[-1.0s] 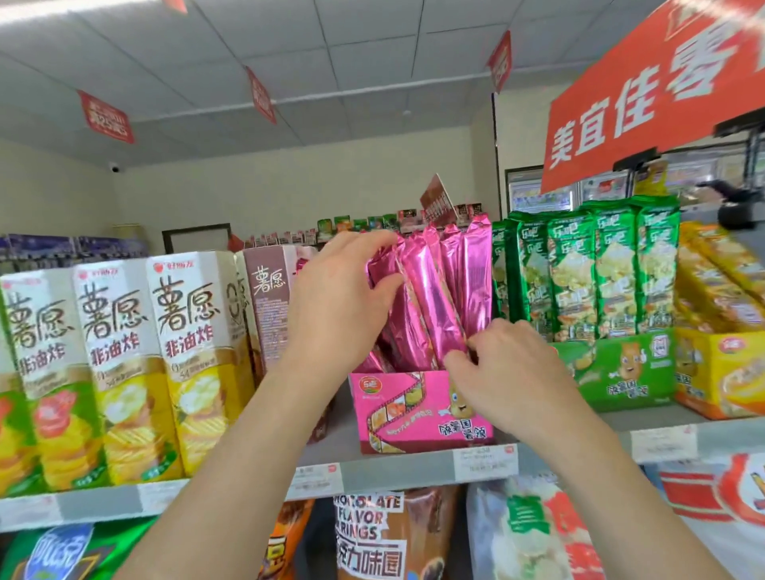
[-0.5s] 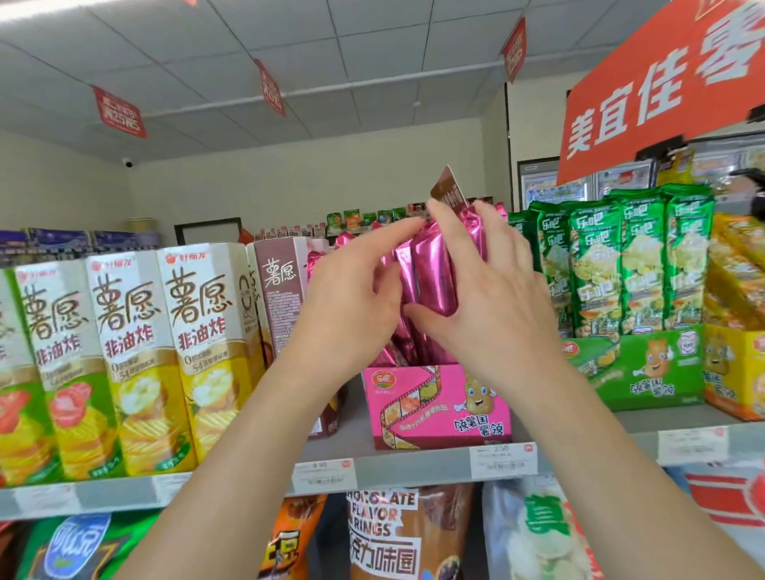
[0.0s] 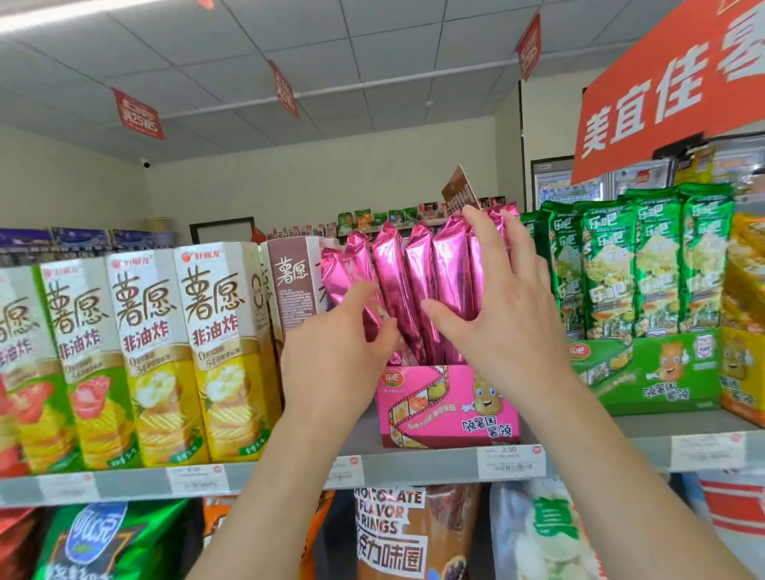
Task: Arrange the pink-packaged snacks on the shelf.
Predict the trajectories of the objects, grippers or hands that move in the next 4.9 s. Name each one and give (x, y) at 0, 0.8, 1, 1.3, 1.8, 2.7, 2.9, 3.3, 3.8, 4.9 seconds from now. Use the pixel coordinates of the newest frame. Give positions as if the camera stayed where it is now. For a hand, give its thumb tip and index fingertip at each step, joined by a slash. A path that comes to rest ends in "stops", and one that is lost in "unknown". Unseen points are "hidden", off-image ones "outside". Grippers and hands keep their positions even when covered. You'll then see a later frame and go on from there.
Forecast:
long pink foil snack pack: (365, 309) (412, 308) (445, 352) (437, 418) (449, 415) (467, 359) (460, 359) (469, 366) (415, 385) (483, 329)
bunch of pink foil snack packs: (440, 287) (458, 310) stops
left hand: (395, 304)/(378, 268) (429, 306)/(384, 271) (444, 322)/(412, 303) (368, 284)/(392, 256) (349, 254)/(395, 234) (501, 408)/(480, 358) (491, 393)/(446, 341) (487, 380)/(487, 357) (473, 424)/(474, 374) (504, 348)/(463, 283)
right hand: (425, 301)/(468, 208) (426, 408)/(445, 302) (448, 429)/(449, 351) (465, 519)/(436, 420) (516, 502)/(452, 470) (513, 502)/(490, 402) (533, 514)/(487, 457) (497, 531)/(523, 442) (516, 508)/(515, 460) (502, 477)/(519, 393)

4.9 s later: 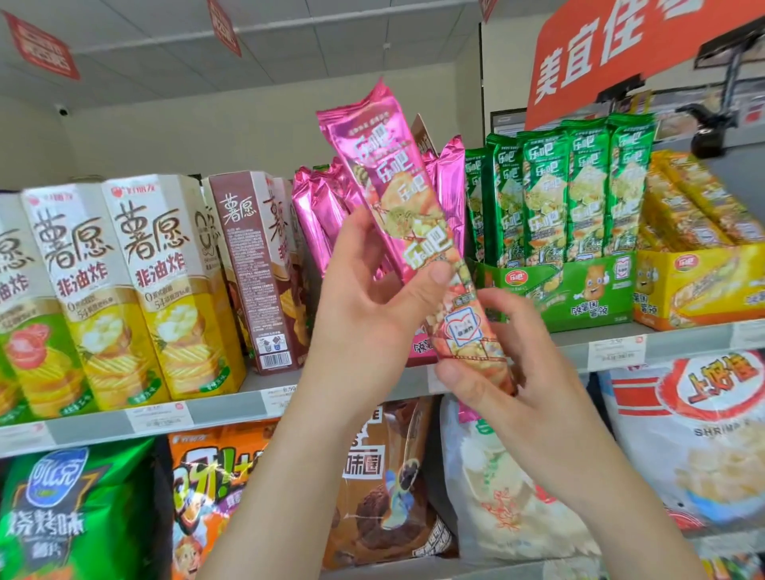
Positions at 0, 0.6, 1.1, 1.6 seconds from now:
long pink foil snack pack: (424, 245) (560, 85) (403, 214) (413, 225)
left hand: (442, 260)/(408, 206) (450, 310)/(442, 284) (415, 321)/(390, 302) (331, 319)/(348, 287)
right hand: (439, 370)/(456, 302) (493, 170)/(509, 163) (377, 272)/(427, 254) (353, 306)/(340, 289)

